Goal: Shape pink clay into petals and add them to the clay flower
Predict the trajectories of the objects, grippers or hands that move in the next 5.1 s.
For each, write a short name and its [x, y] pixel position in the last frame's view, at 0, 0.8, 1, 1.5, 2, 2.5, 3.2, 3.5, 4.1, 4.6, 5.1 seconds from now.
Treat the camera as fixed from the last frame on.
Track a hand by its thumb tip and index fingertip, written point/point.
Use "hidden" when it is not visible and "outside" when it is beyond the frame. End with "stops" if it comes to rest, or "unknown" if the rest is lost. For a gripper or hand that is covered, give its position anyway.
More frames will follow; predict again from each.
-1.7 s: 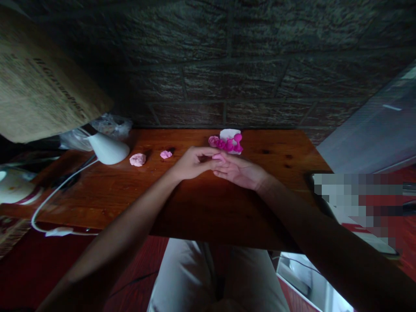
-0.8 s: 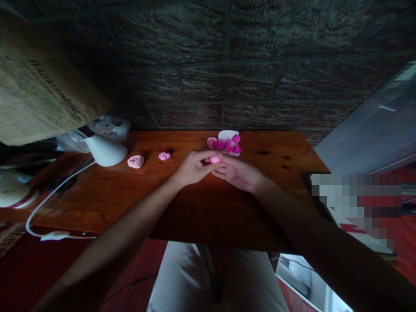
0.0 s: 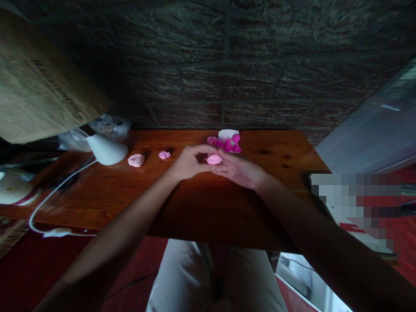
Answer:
light pink clay petal piece: [214, 159] [217, 170] [213, 163] [215, 157] [215, 160] [213, 157] [218, 162] [212, 157] stops
left hand: [219, 171]/[219, 157] [221, 180]/[223, 166] [222, 171]/[219, 163] [221, 166]/[223, 153] [222, 166]/[226, 150] [219, 162]/[227, 147] [222, 172]/[224, 159] [219, 162]/[214, 154] [220, 172]/[223, 158] [220, 166]/[222, 147] [220, 165]/[222, 154]
right hand: [215, 154]/[211, 153] [213, 162]/[207, 162] [213, 154]/[209, 161] [215, 156]/[213, 155] [212, 158]/[212, 157] [217, 153]/[213, 154] [213, 163]/[209, 159] [216, 152]/[212, 154] [212, 159]/[211, 160] [213, 156]/[210, 154] [211, 158]/[208, 156]

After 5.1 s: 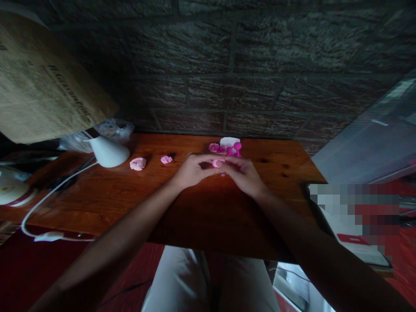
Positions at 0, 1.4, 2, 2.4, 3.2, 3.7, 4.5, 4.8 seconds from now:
light pink clay petal piece: [218, 163] [220, 153] [218, 156] [221, 161] [224, 167] [223, 171] [220, 164] [218, 160]
left hand: [223, 171]/[225, 160] [222, 164]/[225, 148] [220, 163]/[224, 150] [223, 169]/[227, 151] [226, 175]/[229, 163] [227, 179]/[229, 167] [223, 171]/[225, 160] [222, 168]/[223, 155]
right hand: [216, 164]/[212, 162] [226, 155]/[222, 153] [224, 159]/[220, 154] [224, 158]/[219, 154] [220, 164]/[216, 162] [217, 168]/[214, 164] [220, 157]/[219, 166] [220, 160]/[217, 159]

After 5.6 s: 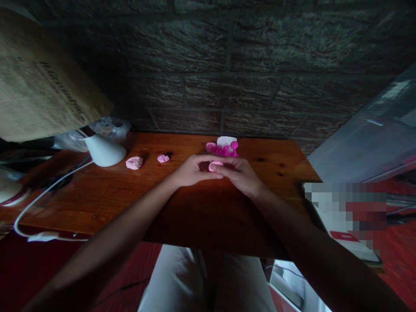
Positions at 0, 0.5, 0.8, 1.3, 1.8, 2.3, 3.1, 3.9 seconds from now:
light pink clay petal piece: [215, 166] [216, 155] [216, 154] [215, 157] [215, 158] [215, 157] [217, 154] [219, 155]
left hand: [222, 177]/[228, 161] [218, 165]/[220, 156] [217, 159]/[221, 154] [217, 159]/[218, 156] [217, 158]/[218, 156] [218, 160]/[219, 154] [220, 161]/[219, 162] [218, 157]/[219, 157]
right hand: [210, 168]/[207, 162] [217, 158]/[215, 154] [218, 158]/[216, 152] [216, 159]/[213, 154] [215, 160]/[214, 156] [215, 160]/[214, 155] [218, 157]/[215, 153] [220, 157]/[216, 153]

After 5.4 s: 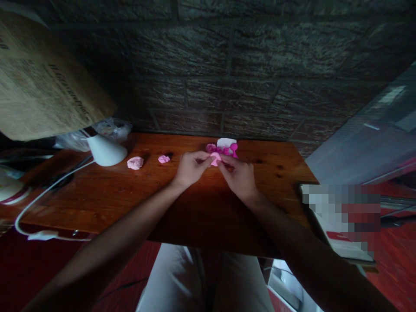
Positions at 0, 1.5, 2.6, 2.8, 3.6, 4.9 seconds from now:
right hand: [220, 161]/[215, 155] [220, 163]/[215, 163] [218, 164]/[214, 165] [220, 164]/[216, 165] [219, 162]/[214, 159] [219, 165]/[213, 161]

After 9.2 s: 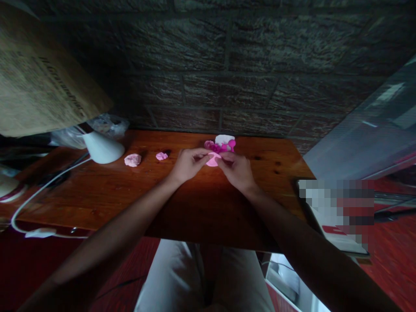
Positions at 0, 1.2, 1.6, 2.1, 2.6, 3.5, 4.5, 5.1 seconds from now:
right hand: [216, 159]/[213, 160] [215, 160]/[212, 158] [217, 162]/[212, 163] [215, 161]/[211, 160] [214, 162]/[211, 163] [215, 162]/[216, 168] [214, 163]/[213, 166] [214, 163]/[209, 162]

